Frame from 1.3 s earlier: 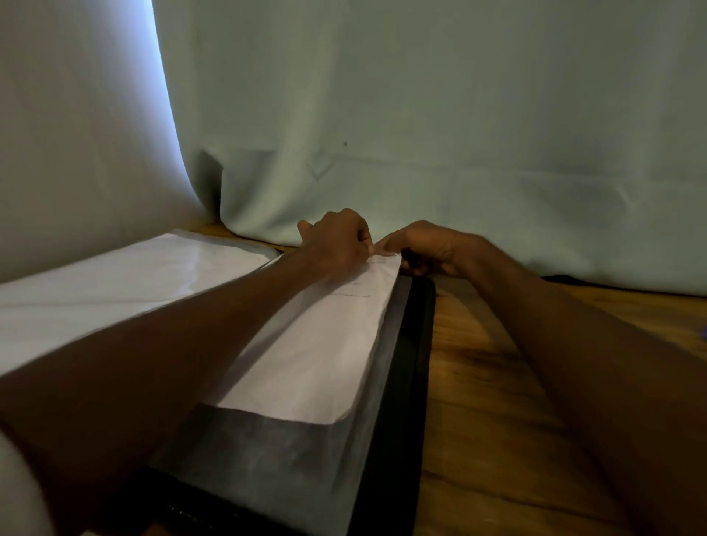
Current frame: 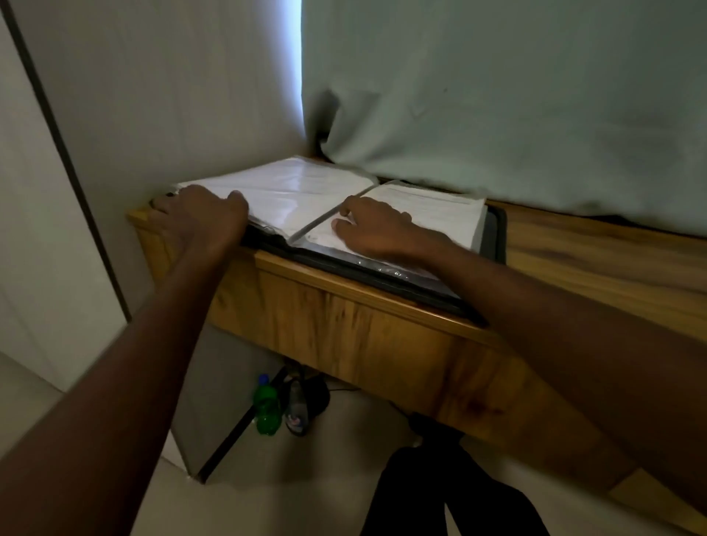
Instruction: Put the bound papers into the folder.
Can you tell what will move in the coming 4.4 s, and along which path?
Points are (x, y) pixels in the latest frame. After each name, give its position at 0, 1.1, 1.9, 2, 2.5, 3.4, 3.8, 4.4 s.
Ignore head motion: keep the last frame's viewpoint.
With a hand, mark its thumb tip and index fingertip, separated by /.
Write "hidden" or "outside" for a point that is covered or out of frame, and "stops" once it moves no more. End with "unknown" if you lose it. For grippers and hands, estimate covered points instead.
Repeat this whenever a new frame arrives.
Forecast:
black zip folder with plastic sleeves: (331, 221) (342, 214) (349, 211) (358, 210) (458, 237) (282, 193) (279, 189) (363, 190)
bound white papers: (420, 221) (421, 220) (424, 234) (406, 242) hidden hidden hidden hidden
left hand: (235, 201)/(195, 209) (212, 185)/(199, 173) (232, 30)/(245, 58) (292, 12)/(300, 41) (530, 292)/(508, 266) (270, 188)/(279, 182) (314, 179)/(317, 185) (607, 231)/(562, 252)
right hand: (336, 217)/(343, 215) (343, 228)/(323, 214) (357, 220)/(342, 215) (400, 187)/(384, 187) (540, 226)/(531, 230) (328, 196)/(356, 191) (379, 192)/(375, 202) outside

